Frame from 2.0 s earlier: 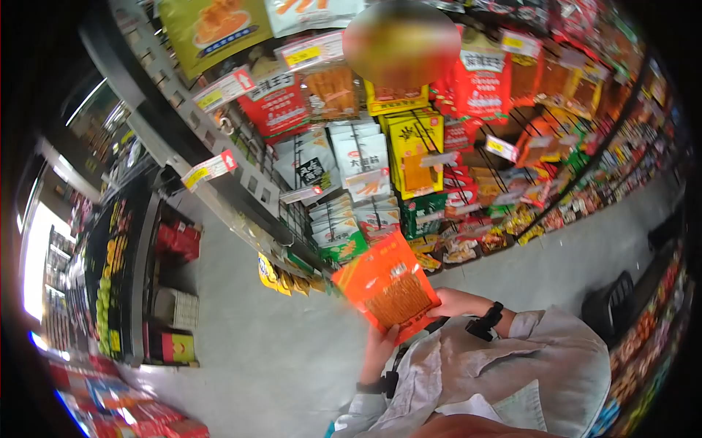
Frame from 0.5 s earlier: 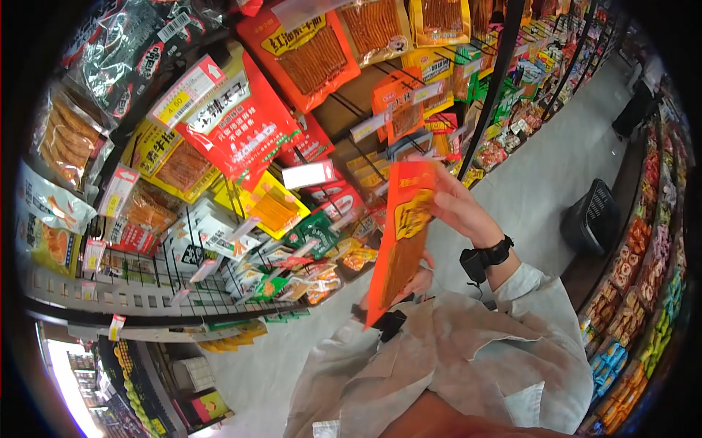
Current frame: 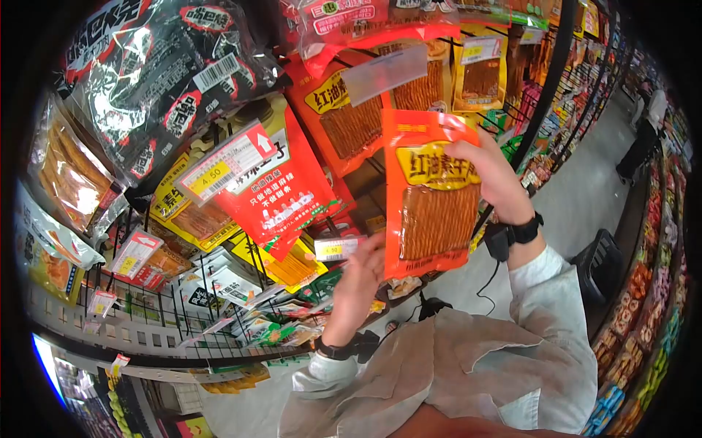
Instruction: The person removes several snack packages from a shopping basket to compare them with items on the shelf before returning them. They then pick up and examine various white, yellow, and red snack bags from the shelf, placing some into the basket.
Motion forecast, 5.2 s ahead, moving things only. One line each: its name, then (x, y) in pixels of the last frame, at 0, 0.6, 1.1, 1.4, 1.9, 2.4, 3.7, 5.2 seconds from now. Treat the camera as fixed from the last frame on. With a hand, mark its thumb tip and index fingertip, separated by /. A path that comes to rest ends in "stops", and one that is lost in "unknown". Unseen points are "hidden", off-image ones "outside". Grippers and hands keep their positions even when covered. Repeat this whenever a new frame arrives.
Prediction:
orange snack packet with yellow label: (431, 194) (382, 149) (368, 136) (359, 126) (335, 115) (357, 142) stops
left hand: (364, 255)/(384, 234) (395, 206)/(348, 188) (378, 193)/(333, 171) (365, 172)/(324, 144) (423, 239)/(413, 210) (377, 371)/(377, 367) outside (420, 435)/(418, 429)
right hand: (445, 147)/(435, 129) (409, 78)/(392, 58) (395, 69)/(382, 51) (374, 66)/(378, 51) (366, 139)/(352, 111) (425, 302)/(421, 301) outside (490, 392)/(491, 391)

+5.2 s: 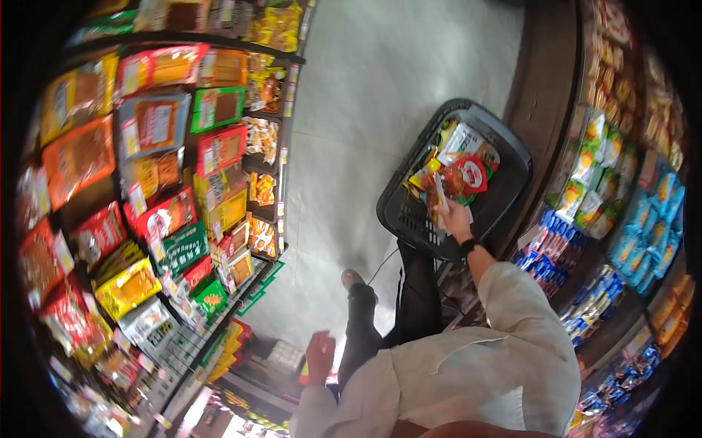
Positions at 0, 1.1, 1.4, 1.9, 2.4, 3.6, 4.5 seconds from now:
red and white konjac snack pouch: (441, 195) (261, 407) (232, 401) (204, 392) (127, 331) (163, 341) (184, 359)
clear spicy strip bag with yellow label: hidden hidden hidden (229, 382) (207, 369) (198, 359) (243, 394)
left hand: (332, 341)/(327, 333) (261, 389)/(251, 381) (233, 391)/(233, 384) (222, 386)/(225, 374) (203, 383)/(209, 371) (171, 339)/(181, 326) (210, 384)/(217, 361)
right hand: (437, 207)/(442, 203) (252, 406)/(249, 396) (236, 408)/(220, 390) (216, 398)/(208, 386) (137, 341)/(129, 329) (146, 322)/(152, 311) (181, 359)/(178, 346)

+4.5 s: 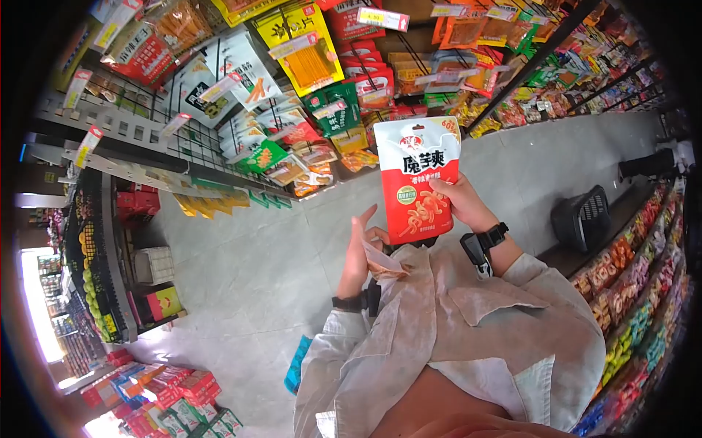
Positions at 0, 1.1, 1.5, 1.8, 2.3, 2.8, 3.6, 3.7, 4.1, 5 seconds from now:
red and white konjac snack pouch: (418, 180) (395, 109) (353, 124) (320, 141) (317, 152) (301, 146) (295, 132) stops
clear spicy strip bag with yellow label: (384, 261) (399, 164) (351, 180) (287, 214) (260, 232) (253, 219) (237, 222) (236, 216) (260, 204) (378, 142)
left hand: (355, 217)/(379, 212) (383, 132)/(390, 140) (335, 152)/(344, 158) (271, 185)/(282, 182) (238, 212)/(251, 211) (228, 202)/(241, 201) (206, 215)/(218, 213) (204, 214)/(214, 204) (243, 207)/(254, 195) (366, 150)/(377, 154)
right hand: (433, 180)/(427, 171) (415, 106)/(406, 100) (369, 119)/(364, 116) (333, 142)/(333, 137) (324, 152)/(327, 148) (308, 143)/(311, 143) (291, 152)/(293, 156) (277, 169)/(270, 160) (283, 203)/(280, 193) (420, 141)/(419, 128)

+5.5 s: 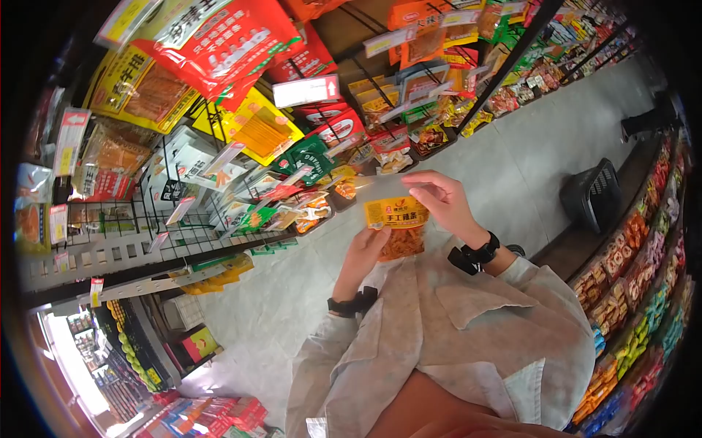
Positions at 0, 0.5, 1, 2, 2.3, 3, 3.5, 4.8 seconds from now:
clear spicy strip bag with yellow label: (394, 215) (358, 232) (395, 235) (502, 213) (473, 231) (213, 302) (109, 167) (125, 131)
left hand: (387, 231)/(389, 232) (360, 231)/(362, 218) (392, 227)/(393, 224) (496, 205)/(491, 205) (467, 217)/(463, 216) (208, 270)/(206, 266) (87, 152)/(87, 143) (84, 131)/(82, 123)
right hand: (413, 194)/(406, 183) (377, 228)/(379, 222) (407, 229)/(409, 224) (497, 202)/(500, 198) (475, 210)/(477, 207) (217, 258)/(200, 228) (99, 122)/(98, 110) (118, 67)/(115, 60)

